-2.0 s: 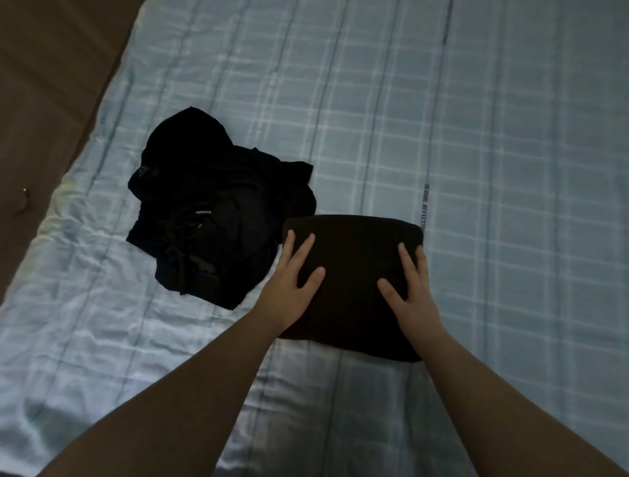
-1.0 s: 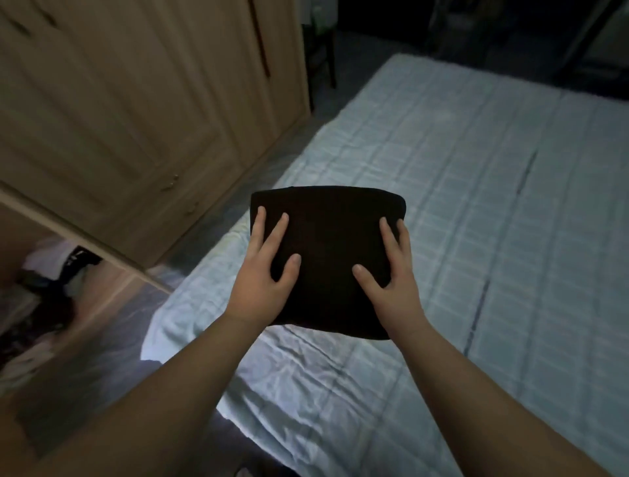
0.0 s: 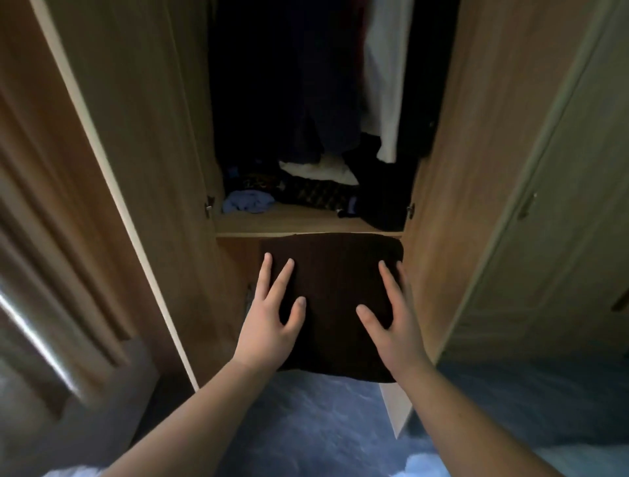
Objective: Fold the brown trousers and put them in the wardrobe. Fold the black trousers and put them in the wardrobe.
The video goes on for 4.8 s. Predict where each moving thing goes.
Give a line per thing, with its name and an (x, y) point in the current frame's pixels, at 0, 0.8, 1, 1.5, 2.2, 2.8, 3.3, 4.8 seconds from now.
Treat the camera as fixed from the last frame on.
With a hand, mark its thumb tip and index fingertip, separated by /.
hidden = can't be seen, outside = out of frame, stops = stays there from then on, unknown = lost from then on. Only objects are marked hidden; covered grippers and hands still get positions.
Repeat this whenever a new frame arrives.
folded brown trousers: (332, 305) (294, 198) (277, 186) (268, 193) (258, 190) (261, 187) (263, 181) hidden
left hand: (305, 298)/(294, 259) (274, 203)/(268, 187) (264, 190)/(258, 177) (266, 199)/(261, 190) (259, 197)/(253, 188) (261, 196)/(256, 185) (307, 205)/(305, 190) outside
right hand: (358, 302)/(382, 260) (302, 209)/(310, 190) (289, 196)/(297, 179) (278, 200)/(285, 195) (262, 198)/(270, 191) (273, 197)/(278, 190) (323, 209)/(331, 199) outside

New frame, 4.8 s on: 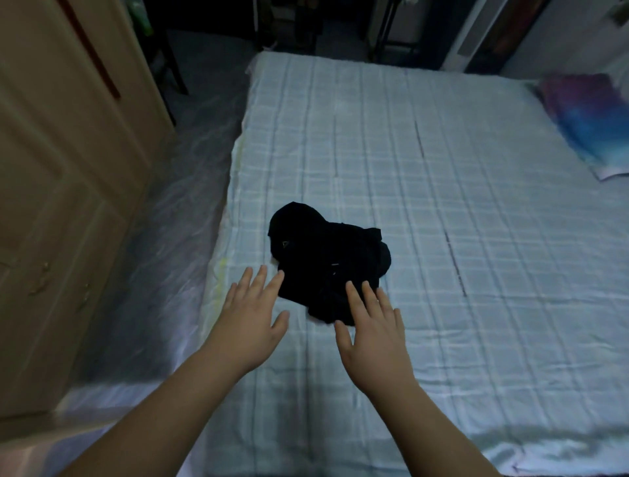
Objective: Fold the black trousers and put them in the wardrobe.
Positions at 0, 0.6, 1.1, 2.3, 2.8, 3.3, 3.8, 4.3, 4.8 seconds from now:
black drawstring trousers: (329, 262) (331, 257) (331, 262) (442, 290) (479, 276) (520, 231) outside outside outside
left hand: (287, 306)/(279, 264) (322, 300)/(320, 274) (312, 292)/(319, 281) (340, 300)/(360, 287) (390, 214)/(401, 198) (428, 68)/(418, 57) unknown
right hand: (338, 318)/(352, 279) (335, 312)/(334, 293) (347, 322)/(349, 298) (540, 278)/(534, 250) (575, 248)/(551, 238) outside unknown

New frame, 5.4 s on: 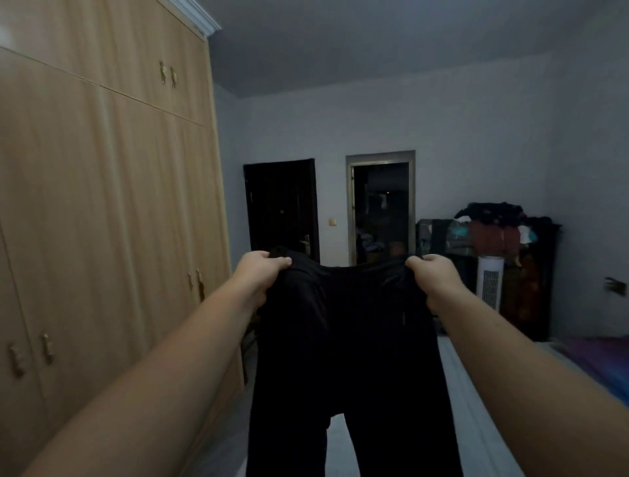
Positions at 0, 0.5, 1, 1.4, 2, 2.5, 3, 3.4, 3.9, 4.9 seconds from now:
black drawstring trousers: (346, 393) (345, 444) (334, 473) outside outside outside outside (343, 471) (331, 424) outside
left hand: (294, 261)/(290, 262) (353, 351)/(349, 330) (312, 349)/(317, 341) (302, 360)/(308, 348) (304, 360)/(303, 348) (302, 361)/(307, 351) (302, 354)/(312, 345) (315, 333)/(322, 320) (318, 266)/(322, 262) (166, 139)/(179, 128)
right hand: (405, 261)/(406, 265) (358, 353)/(355, 341) (407, 364)/(390, 353) (361, 395)/(323, 367) (360, 400)/(339, 378) (366, 407)/(354, 394) (368, 378)/(372, 373) (382, 348)/(383, 321) (378, 302)/(377, 284) (329, 151)/(349, 116)

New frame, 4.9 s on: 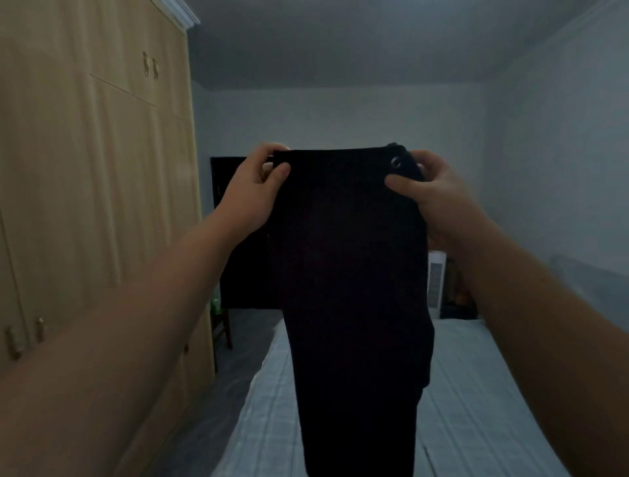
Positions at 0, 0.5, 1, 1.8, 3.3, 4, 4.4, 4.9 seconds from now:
black drawstring trousers: (356, 364) (351, 449) (338, 432) outside outside outside outside outside
left hand: (286, 165)/(291, 158) (300, 258)/(304, 251) (314, 326)/(317, 321) (313, 440)/(311, 426) outside outside outside outside
right hand: (382, 180)/(391, 163) (370, 270)/(375, 256) (351, 334)/(354, 328) (344, 445)/(348, 436) outside outside outside outside

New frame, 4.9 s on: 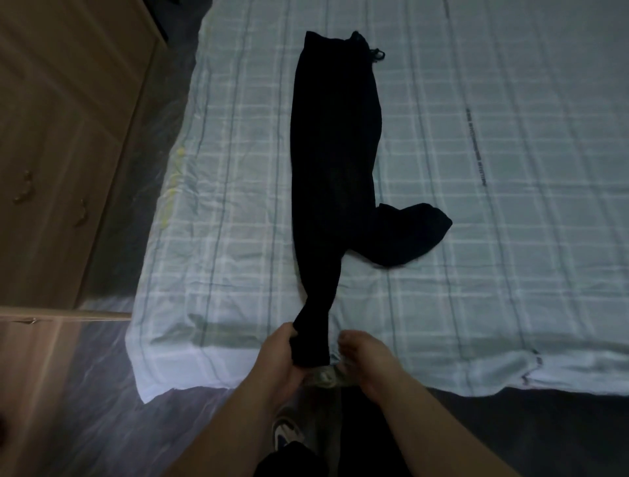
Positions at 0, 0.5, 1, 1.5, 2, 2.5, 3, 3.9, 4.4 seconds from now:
black drawstring trousers: (334, 192) (333, 195) (335, 203) (333, 195) (341, 179) (343, 174) (349, 178) (326, 222) (327, 221)
left hand: (302, 335)/(316, 338) (300, 354)/(287, 341) (317, 367)/(317, 369) (290, 366)/(294, 386) (352, 241)/(357, 240) (386, 215)/(378, 200) (350, 228)/(364, 222) (298, 372)/(287, 361) (308, 358)/(299, 364)
right hand: (341, 345)/(337, 343) (362, 337)/(361, 353) (386, 365)/(379, 381) (358, 360)/(374, 379) (413, 259)/(412, 260) (433, 225)/(445, 233) (418, 259)/(426, 255) (363, 365)/(371, 359) (369, 360)/(366, 363)

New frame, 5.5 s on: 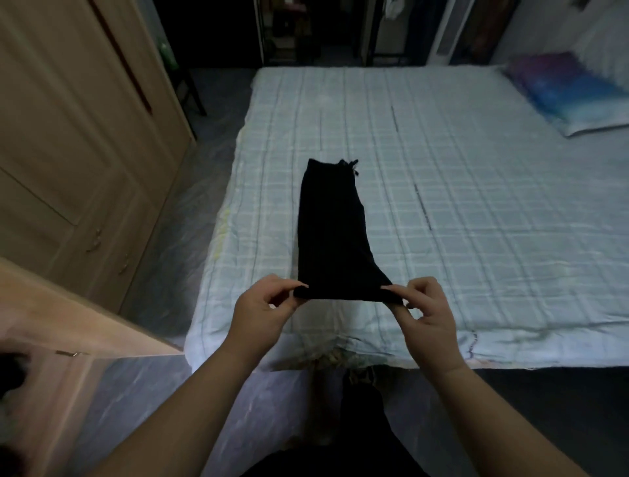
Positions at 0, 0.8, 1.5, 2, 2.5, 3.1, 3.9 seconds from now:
black drawstring trousers: (334, 241) (342, 184) (331, 198) (331, 223) (328, 223) (329, 227) (328, 234)
left hand: (304, 295)/(306, 286) (307, 199)/(313, 188) (313, 157)/(313, 157) (314, 181)/(310, 181) (311, 206)/(311, 191) (312, 273)/(312, 257) (293, 277)/(309, 271)
right hand: (385, 298)/(382, 288) (393, 209)/(387, 197) (355, 159)/(348, 159) (343, 181)/(345, 183) (344, 210)/(343, 198) (349, 273)/(347, 260) (362, 283)/(348, 270)

